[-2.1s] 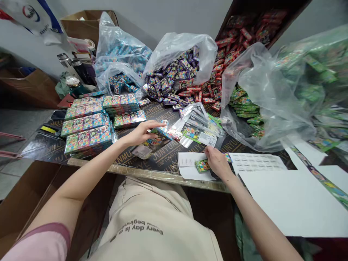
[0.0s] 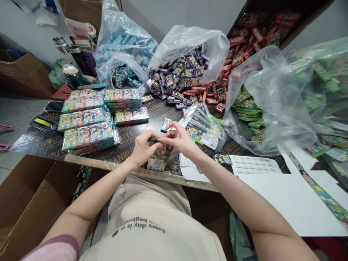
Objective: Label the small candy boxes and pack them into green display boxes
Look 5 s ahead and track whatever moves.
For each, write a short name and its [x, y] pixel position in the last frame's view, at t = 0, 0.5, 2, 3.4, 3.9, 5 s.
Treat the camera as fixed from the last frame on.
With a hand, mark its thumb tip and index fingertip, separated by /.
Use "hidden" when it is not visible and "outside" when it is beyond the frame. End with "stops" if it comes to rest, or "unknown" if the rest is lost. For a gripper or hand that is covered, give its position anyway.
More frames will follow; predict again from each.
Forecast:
printed clear candy pouch: [159, 154] [149, 117] [132, 113] stops
printed clear candy pouch: [203, 138] [203, 138] [152, 156] [158, 161] [152, 157] [165, 151]
left hand: [163, 143]/[158, 140] [147, 125]/[156, 117] [154, 156]/[164, 153] [160, 177]/[168, 157] [159, 149]/[160, 154] [164, 144]/[164, 141]
right hand: [159, 140]/[164, 135] [196, 133]/[196, 130] [163, 148]/[164, 138] [163, 161]/[161, 161] [171, 148]/[178, 132] [178, 135]/[177, 133]

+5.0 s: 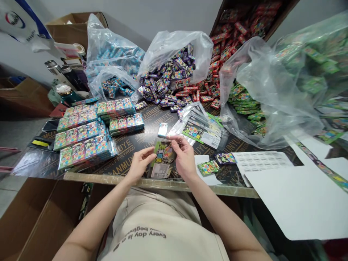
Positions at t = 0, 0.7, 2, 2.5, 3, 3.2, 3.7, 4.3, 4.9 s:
printed clear candy pouch: [163, 158] [158, 165] [145, 154] [140, 149] [143, 144] [145, 143] [142, 156] stops
small blue candy box: [163, 130] [163, 130] [162, 130] [168, 139] [162, 144] hidden hidden hidden hidden
small purple candy box: hidden hidden hidden hidden hidden hidden [165, 104] [156, 130] [161, 147]
left hand: [158, 152]/[159, 148] [155, 157]/[156, 157] [149, 169]/[156, 149] [156, 159]/[158, 141] [156, 157]/[157, 131] [157, 156]/[158, 131] [156, 167]/[161, 153] [153, 126]/[150, 127] [161, 141]/[161, 142]
right hand: [171, 142]/[170, 138] [167, 156]/[164, 153] [164, 139]/[158, 120] [167, 149]/[169, 127] [162, 158]/[165, 134] [165, 137]/[162, 126] [165, 107]/[160, 104] [169, 135]/[161, 127] [159, 155]/[153, 135]

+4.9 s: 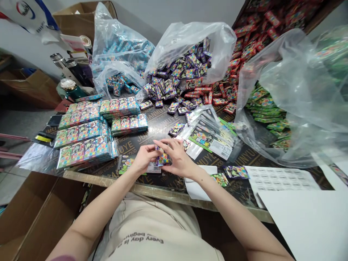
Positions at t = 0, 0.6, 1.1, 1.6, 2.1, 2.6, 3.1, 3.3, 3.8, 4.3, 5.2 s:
printed clear candy pouch: [139, 165] [141, 164] [146, 160] [142, 166] [142, 165] [142, 165] [142, 165] [142, 165] [146, 165] stops
small purple candy box: [164, 155] [170, 162] hidden hidden hidden hidden hidden hidden hidden hidden hidden
small red candy box: hidden hidden hidden hidden [223, 95] [168, 132] [163, 141] [172, 144] [170, 168] hidden hidden
left hand: [164, 150]/[163, 149] [152, 175]/[158, 150] [157, 170]/[157, 141] [159, 174]/[161, 155] [160, 175]/[162, 156] [163, 133]/[158, 129] [166, 148]/[159, 147] [167, 160]/[162, 149] [157, 175]/[160, 147] [160, 169]/[162, 149] [160, 169]/[162, 153]
right hand: [160, 163]/[155, 142] [171, 170]/[169, 150] [168, 166]/[168, 147] [208, 104]/[218, 99] [217, 99]/[224, 93] [173, 133]/[176, 119] [161, 154]/[167, 132] [172, 153]/[177, 133] [169, 178]/[170, 153] [236, 129]/[229, 122] [275, 130]/[295, 125]

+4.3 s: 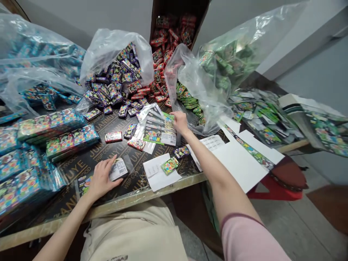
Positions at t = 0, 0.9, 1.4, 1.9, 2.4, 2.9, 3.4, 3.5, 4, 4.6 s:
printed clear candy pouch: [103, 176] [103, 177] [104, 177] [103, 177] [101, 180] [101, 180] [99, 177] [102, 177] [102, 169] [100, 191]
small green candy box: hidden hidden [207, 118] [171, 132] [108, 169] [110, 179] [125, 170] [130, 165] [112, 149] hidden
left hand: [120, 176]/[117, 155] [121, 175]/[119, 158] [121, 175]/[120, 159] [127, 173]/[123, 158] [111, 171]/[109, 165] [105, 176]/[111, 168] [115, 184]/[110, 157] [113, 185]/[111, 158] [115, 175]/[97, 150] [96, 163]/[98, 157]
right hand: [173, 118]/[167, 113] [196, 112]/[204, 107] [202, 113]/[208, 111] [170, 123]/[170, 115] [126, 174]/[124, 174] [122, 184]/[108, 178] [128, 179]/[121, 160] [133, 172]/[126, 154] [122, 161]/[133, 135] [115, 155]/[120, 143]

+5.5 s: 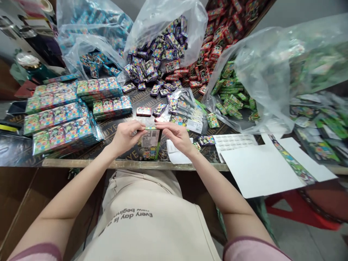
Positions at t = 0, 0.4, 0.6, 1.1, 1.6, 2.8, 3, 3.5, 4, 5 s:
printed clear candy pouch: [150, 143] [149, 142] [142, 138] [142, 131] stops
small green candy box: [195, 147] [195, 147] [191, 150] [196, 150] [196, 150] hidden hidden hidden [194, 149] [188, 143]
small white label sheet: [178, 152] [178, 152] [178, 152] [184, 150] [181, 142] [184, 164] [182, 166] [181, 166] [177, 145] [183, 149]
left hand: [148, 133]/[146, 132] [142, 127]/[147, 125] [137, 121]/[138, 118] [177, 146]/[172, 139] [174, 139]/[166, 133] [169, 141]/[166, 146] [168, 142]/[165, 146] [166, 142]/[163, 145] [163, 135]/[158, 137] [173, 138]/[172, 135]
right hand: [163, 128]/[158, 126] [191, 134]/[188, 132] [188, 144]/[190, 136] [191, 149]/[196, 138] [191, 140]/[199, 127] [195, 146]/[194, 148] [192, 149]/[194, 149] [193, 143]/[190, 143] [191, 152]/[196, 140] [185, 146]/[189, 129]

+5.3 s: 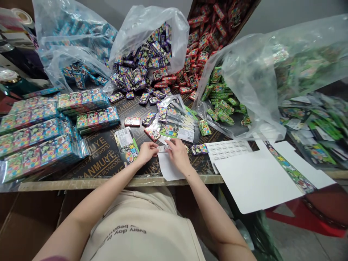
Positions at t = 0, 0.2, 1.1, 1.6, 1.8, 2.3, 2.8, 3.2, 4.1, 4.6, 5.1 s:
printed clear candy pouch: [127, 146] [127, 146] [127, 146] [127, 146] [127, 146] [130, 153] [131, 158] [132, 161] [130, 160] [121, 139] [115, 168]
left hand: [160, 151]/[160, 148] [160, 149]/[159, 148] [161, 148]/[160, 149] [159, 148]/[160, 150] [158, 148]/[161, 150] [124, 133]/[122, 131] [132, 132]/[130, 133] [133, 140]/[136, 141] [135, 142]/[134, 138] [104, 141]/[98, 132] [124, 143]/[124, 139]
right hand: [169, 148]/[166, 140] [174, 151]/[176, 138] [166, 147]/[163, 149] [163, 148]/[157, 139] [164, 146]/[161, 137] [164, 141]/[168, 126] [140, 129]/[148, 109] [146, 124]/[157, 101] [137, 133]/[143, 113] [144, 136]/[161, 118] [131, 143]/[133, 125]

